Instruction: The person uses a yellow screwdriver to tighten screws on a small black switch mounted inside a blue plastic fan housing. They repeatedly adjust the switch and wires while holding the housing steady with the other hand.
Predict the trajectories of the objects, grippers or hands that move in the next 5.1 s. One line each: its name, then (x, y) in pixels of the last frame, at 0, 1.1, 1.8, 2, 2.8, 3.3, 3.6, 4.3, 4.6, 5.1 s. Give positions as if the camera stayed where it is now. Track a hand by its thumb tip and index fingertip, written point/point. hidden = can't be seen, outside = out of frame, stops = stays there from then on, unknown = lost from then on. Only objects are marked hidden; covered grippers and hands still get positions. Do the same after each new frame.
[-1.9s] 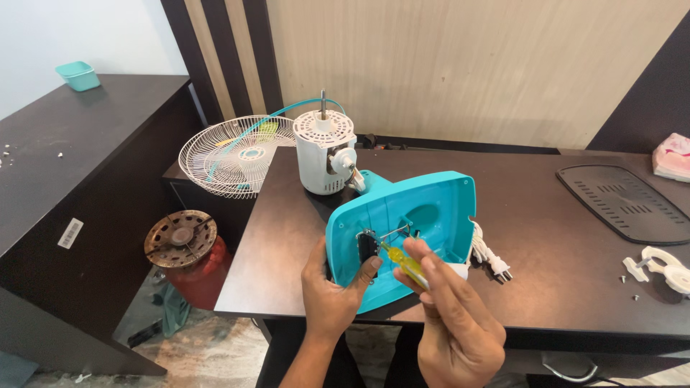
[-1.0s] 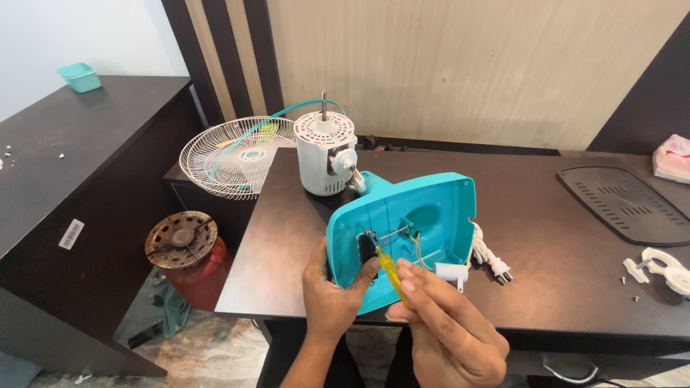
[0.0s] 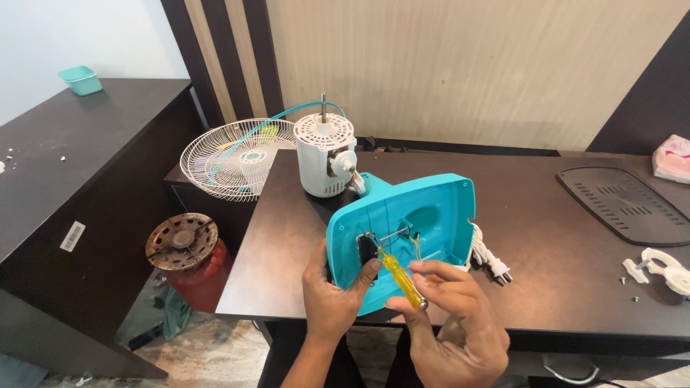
yellow screwdriver: (399, 276) (398, 277) (401, 267) (402, 264) (392, 263) (388, 265) (397, 271) (398, 264) (402, 275) (405, 264)
right hand: (394, 294)/(419, 279) (391, 300)/(420, 300) (427, 286)/(417, 273) (429, 285)/(420, 269) (415, 287)/(406, 275) (406, 289)/(401, 283) (408, 288)/(419, 276) (408, 288)/(415, 275) (386, 302)/(418, 285) (419, 287)/(418, 260)

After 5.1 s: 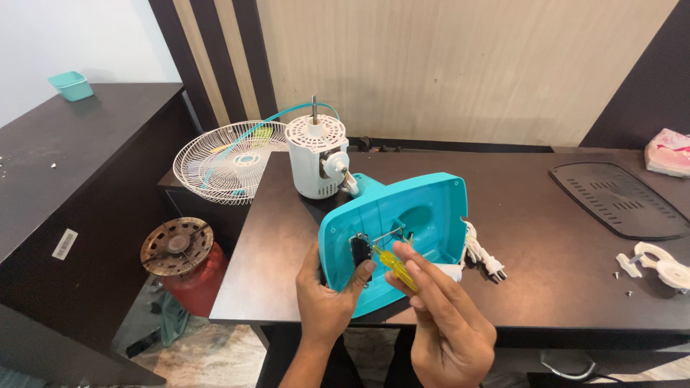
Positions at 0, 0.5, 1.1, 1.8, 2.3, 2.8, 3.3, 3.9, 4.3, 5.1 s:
yellow screwdriver: (396, 267) (391, 280) (384, 267) (396, 266) (383, 264) (401, 270) (391, 268) (391, 268) (412, 277) outside
right hand: (410, 290)/(408, 263) (383, 301)/(409, 286) (408, 288)/(402, 277) (415, 289)/(412, 262) (403, 294)/(399, 282) (410, 286)/(421, 265) (411, 287)/(406, 268) (409, 291)/(417, 278) (450, 280)/(453, 264) outside

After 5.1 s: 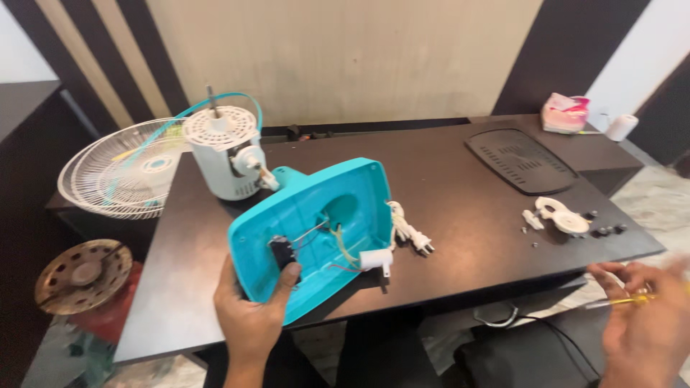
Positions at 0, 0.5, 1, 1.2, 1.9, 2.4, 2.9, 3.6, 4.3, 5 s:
yellow screwdriver: (631, 300) (533, 217) (501, 212) (460, 236) (316, 310) (327, 301) (326, 301) (329, 296) (321, 300) (315, 308)
small metal screw: (523, 230) hidden hidden hidden (282, 307) (294, 292) (297, 288) (296, 290) (290, 289) (287, 288)
left hand: (296, 267)/(268, 247) (294, 266)/(265, 247) (295, 262)/(268, 244) (297, 263)/(269, 247) (285, 264)/(266, 249) stops
right hand: (654, 267)/(633, 274) (518, 224)/(533, 219) (488, 213)/(497, 204) (426, 233)/(422, 221) (296, 305)/(291, 293) (306, 293)/(308, 282) (309, 295)/(304, 278) (306, 292)/(306, 285) (301, 292)/(303, 283) (303, 297)/(302, 285)

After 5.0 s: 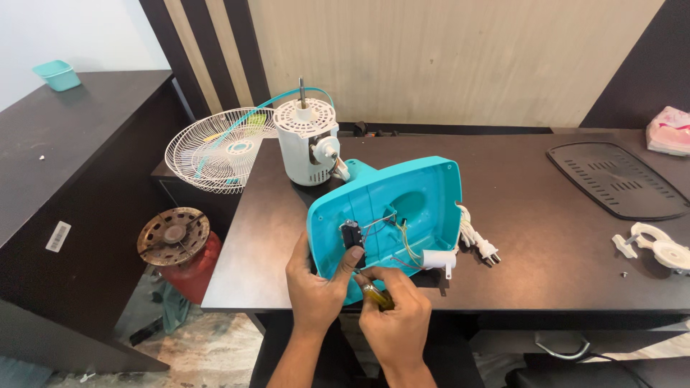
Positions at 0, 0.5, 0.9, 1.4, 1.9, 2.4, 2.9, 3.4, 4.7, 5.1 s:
yellow screwdriver: (377, 296) (378, 300) (373, 305) (376, 302) (388, 300) (378, 303) (430, 287) (399, 285) (376, 291) (407, 312)
right hand: (367, 284)/(369, 272) (367, 287)/(364, 270) (359, 284)/(365, 271) (355, 283)/(366, 271) (370, 282)/(376, 267) (370, 286)/(372, 270) (419, 280)/(417, 266) (397, 285)/(404, 269) (377, 301)/(388, 283) (408, 308)/(414, 294)

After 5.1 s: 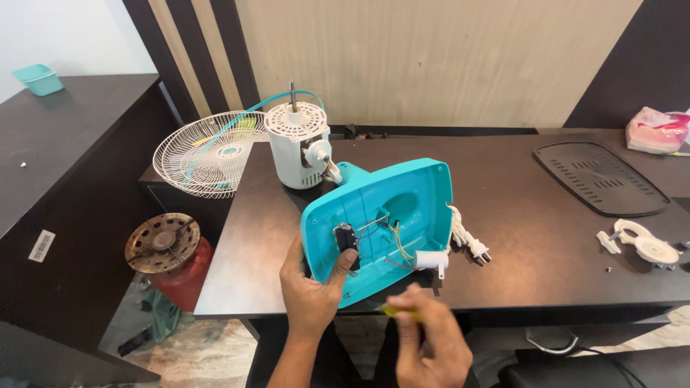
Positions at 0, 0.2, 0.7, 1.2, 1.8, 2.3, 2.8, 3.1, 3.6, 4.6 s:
yellow screwdriver: (401, 313) (428, 311) (364, 298) (409, 297) (392, 297) (380, 301) (375, 304) (374, 305) stops
small metal screw: hidden hidden hidden (370, 278) (355, 277) stops
right hand: (402, 309)/(408, 295) (407, 295)/(403, 284) (348, 299)/(356, 293) (373, 285)/(376, 287) (363, 286)/(368, 271) (355, 284)/(365, 272) (353, 282)/(359, 275) (352, 282)/(359, 275) (352, 284)/(361, 279) (353, 288)/(357, 274)

